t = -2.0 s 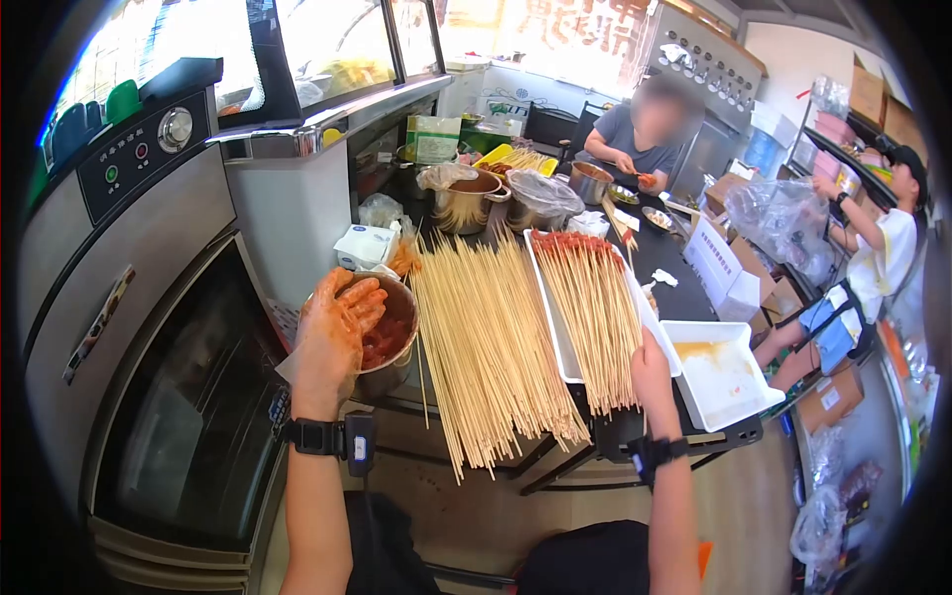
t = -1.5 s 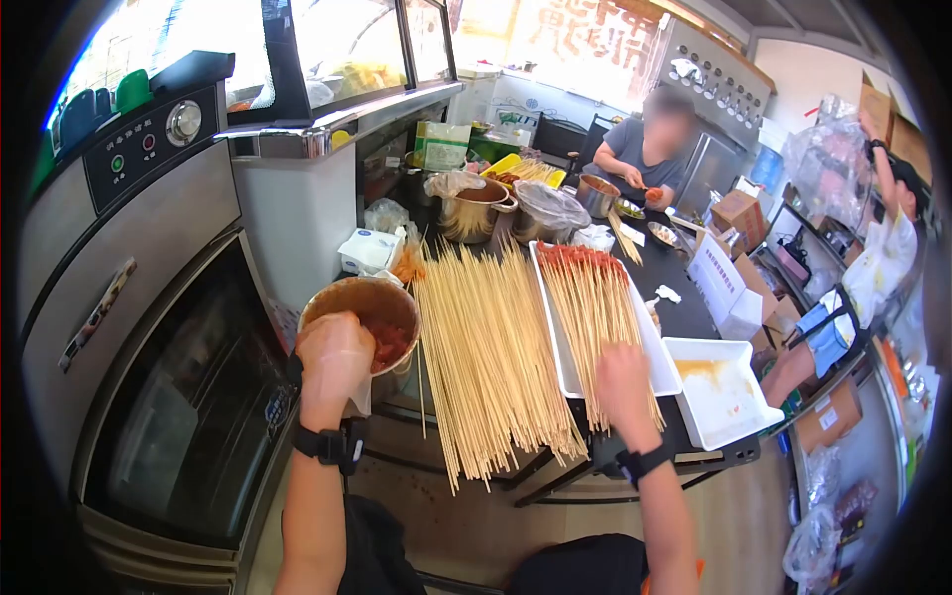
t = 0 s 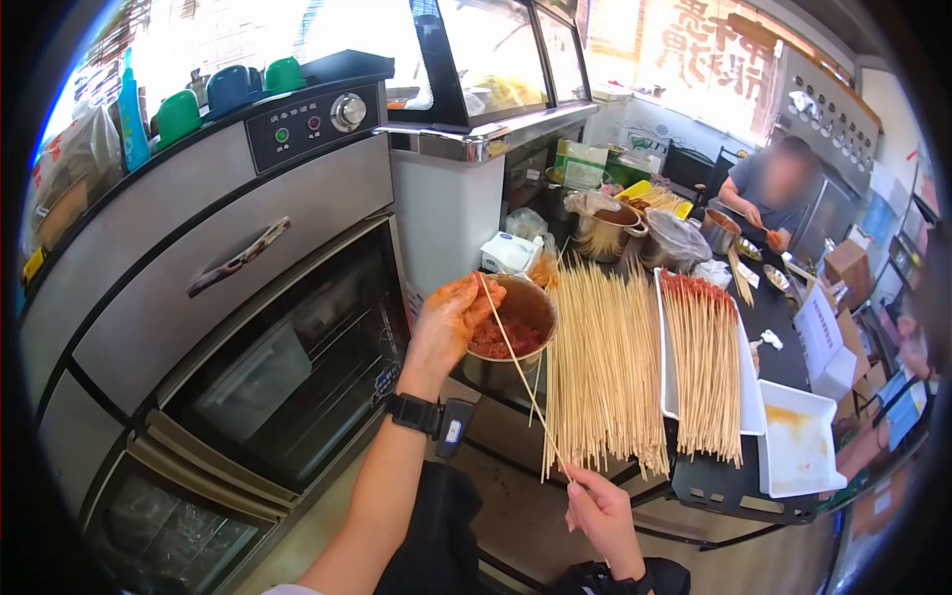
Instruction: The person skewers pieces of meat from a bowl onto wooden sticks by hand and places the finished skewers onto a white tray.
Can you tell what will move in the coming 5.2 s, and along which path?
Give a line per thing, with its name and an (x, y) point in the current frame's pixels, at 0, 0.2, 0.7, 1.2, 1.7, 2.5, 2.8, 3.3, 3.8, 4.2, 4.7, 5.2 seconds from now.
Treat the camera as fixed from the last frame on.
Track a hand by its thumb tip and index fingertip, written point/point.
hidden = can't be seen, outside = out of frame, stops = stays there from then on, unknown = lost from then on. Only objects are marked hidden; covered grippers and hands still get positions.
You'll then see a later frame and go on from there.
wooden skewer: (541, 419) (541, 417) (539, 418) (540, 419) (516, 419) (555, 412) (570, 413) (591, 409) (568, 414) (563, 413) (543, 424) (539, 418)
left hand: (472, 285)/(486, 284) (471, 282)/(486, 281) (473, 281)/(484, 284) (483, 281)/(494, 283) (486, 285)/(498, 301) (493, 296)/(488, 304) (495, 349)/(506, 337) (501, 334)/(503, 328) (514, 278)/(524, 291) (498, 286)/(513, 297) (493, 277)/(513, 289) (487, 278)/(506, 285)
right hand: (570, 489)/(562, 470) (578, 495)/(573, 474) (580, 501)/(573, 477) (575, 503)/(572, 477) (541, 513)/(539, 487) (584, 489)/(584, 472) (582, 492)/(581, 478) (595, 485)/(595, 475) (580, 491)/(579, 479) (578, 489)/(578, 479) (564, 498)/(565, 467) (566, 498)/(565, 469)

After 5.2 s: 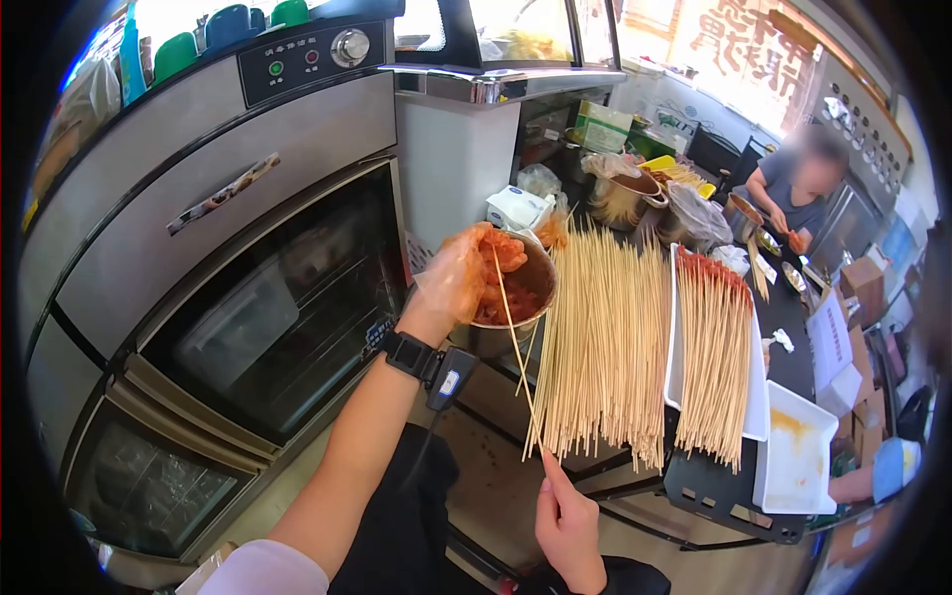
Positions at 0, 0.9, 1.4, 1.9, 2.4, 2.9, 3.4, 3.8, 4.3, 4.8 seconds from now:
wooden skewer: (527, 390) (529, 389) (527, 389) (528, 390) (511, 395) (504, 392) (580, 364) (733, 372) hidden hidden
piece of red marinated meat: (489, 245) (489, 240) (489, 245) (496, 246) (486, 244) (489, 246) (578, 232) (740, 283) hidden hidden
handful of marinated meat: (504, 254) (503, 253) (504, 258) (511, 266) (501, 262) (506, 265) (524, 271) (531, 282) hidden hidden
left hand: (485, 226)/(506, 236) (486, 225)/(502, 239) (488, 230)/(503, 244) (501, 234)/(519, 252) (482, 232)/(505, 250) (485, 241)/(501, 256) (532, 246)/(539, 260) (541, 248)/(543, 266) (531, 260)/(508, 254) (507, 314)/(483, 304)
right hand: (546, 486)/(549, 452) (551, 485)/(552, 452) (545, 488)/(550, 452) (541, 483)/(546, 448) (523, 486)/(528, 448) (513, 481)/(521, 439) (577, 442)/(588, 411) (725, 391)/(737, 371) (711, 373)/(720, 362) (608, 389)/(613, 389)

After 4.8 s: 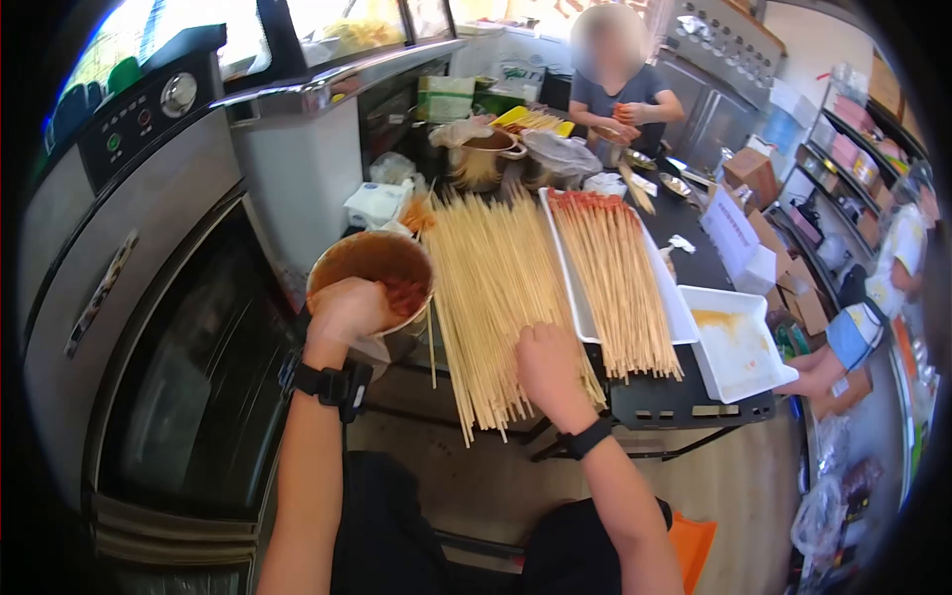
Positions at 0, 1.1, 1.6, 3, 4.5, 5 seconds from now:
wooden skewer: hidden (500, 330) (501, 330) (437, 369) (464, 391) (448, 394)
left hand: (396, 312)/(370, 311) (344, 252)/(331, 230) (346, 238)/(363, 237) (320, 228)/(353, 229) (345, 240)/(369, 236) (349, 242)/(367, 239)
right hand: (521, 349)/(526, 347) (529, 440)/(503, 398) (504, 447)/(495, 445) (471, 466)/(461, 448) (500, 442)/(484, 413) (483, 452)/(463, 424)

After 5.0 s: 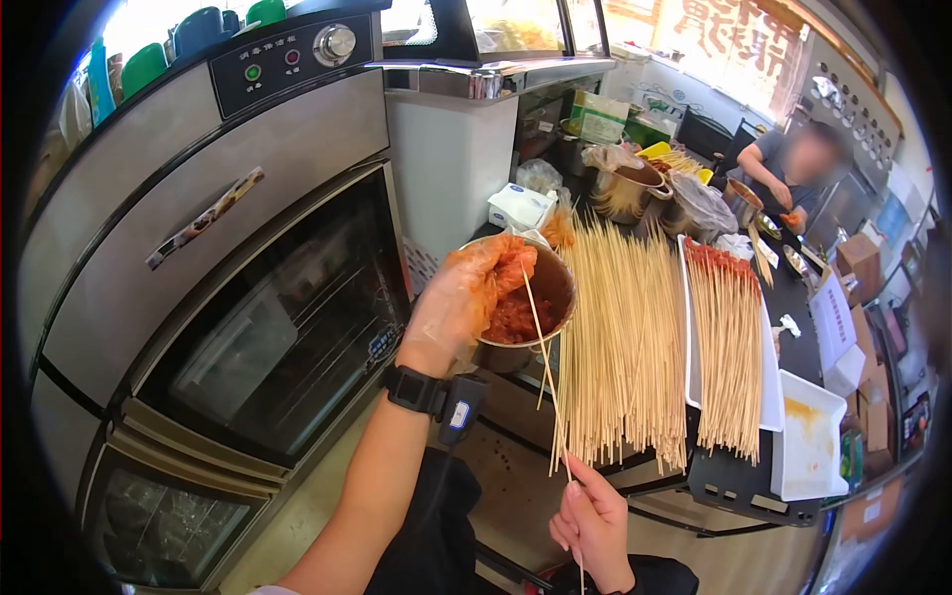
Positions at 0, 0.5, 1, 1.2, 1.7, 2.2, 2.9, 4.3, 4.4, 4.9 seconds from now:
piece of red marinated meat: (513, 268) (516, 269) (518, 274) (519, 277) (524, 280) (518, 269) (511, 266) (537, 252) (537, 252) (529, 272)
left hand: (506, 246)/(522, 247) (509, 243)/(527, 247) (522, 244)/(536, 254) (526, 247)/(539, 257) (530, 255)/(540, 274) (520, 241)/(530, 258) (499, 229)/(516, 260) (515, 228)/(562, 253) (519, 228)/(563, 252) (524, 247)/(547, 263)
right hand: (573, 489)/(563, 457) (573, 489)/(566, 455) (568, 491)/(564, 459) (573, 490)/(568, 458) (566, 482)/(569, 451) (554, 486)/(559, 452) (551, 470)/(555, 431) (562, 459)/(572, 423) (562, 458)/(573, 421) (555, 470)/(565, 427)

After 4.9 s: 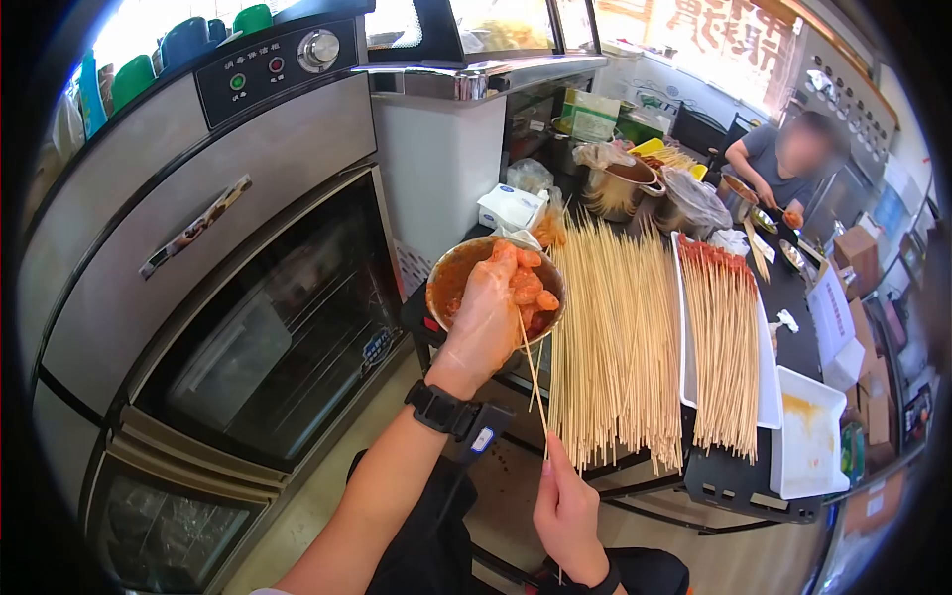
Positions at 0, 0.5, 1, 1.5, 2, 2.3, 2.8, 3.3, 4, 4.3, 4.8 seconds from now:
wooden skewer: (543, 419) (553, 420) (542, 422) (545, 427) (548, 431) (555, 431) (557, 420) (565, 410) (605, 411) (617, 404) (596, 402)
piece of red marinated meat: (515, 274) (529, 283) (511, 279) (512, 273) (517, 275) (526, 274) (527, 261) (542, 255) (577, 254) (600, 249) (571, 244)
left hand: (509, 249)/(533, 265) (529, 249)/(558, 277) (504, 244)/(512, 262) (495, 232)/(526, 256) (512, 236)/(532, 262) (521, 244)/(535, 273) (500, 227)/(539, 265) (546, 254)/(566, 300) (573, 295)/(575, 317) (544, 268)/(555, 293) (564, 288)/(563, 310)
right hand: (546, 473)/(554, 430) (556, 470)/(563, 435) (548, 477)/(553, 437) (551, 490)/(554, 456) (558, 498)/(558, 466) (566, 488)/(568, 458) (557, 466)/(560, 433) (564, 462)/(571, 427) (608, 454)/(613, 422) (616, 450)/(621, 422) (594, 456)/(604, 420)

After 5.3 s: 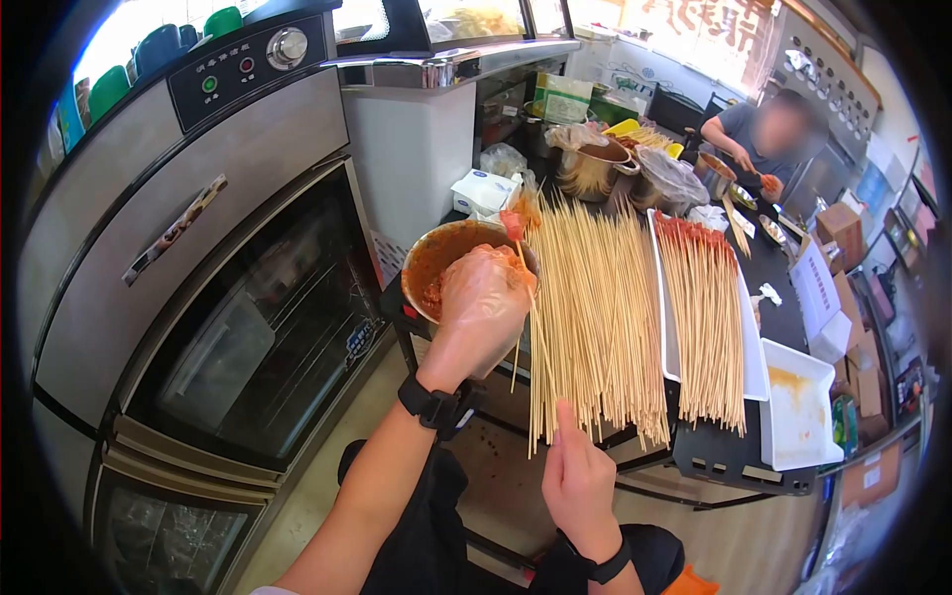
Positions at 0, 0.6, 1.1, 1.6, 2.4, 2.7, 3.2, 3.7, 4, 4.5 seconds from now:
wooden skewer: (555, 384) (527, 387) (529, 386) (529, 390) (530, 389) (527, 388) (527, 389) (526, 392) (525, 391) (519, 403)
piece of red marinated meat: (512, 225) (478, 234) (476, 235) (481, 238) (488, 240) (485, 237) (486, 239) (486, 242) (485, 244) (476, 246)
right hand: (560, 443)/(567, 400) (541, 451)/(540, 415) (541, 448)/(546, 443) (538, 452)/(535, 448) (541, 449)/(540, 438) (539, 448)/(538, 434) (529, 447)/(544, 449) (532, 450)/(540, 452) (531, 449)/(537, 454) (532, 446)/(520, 465)

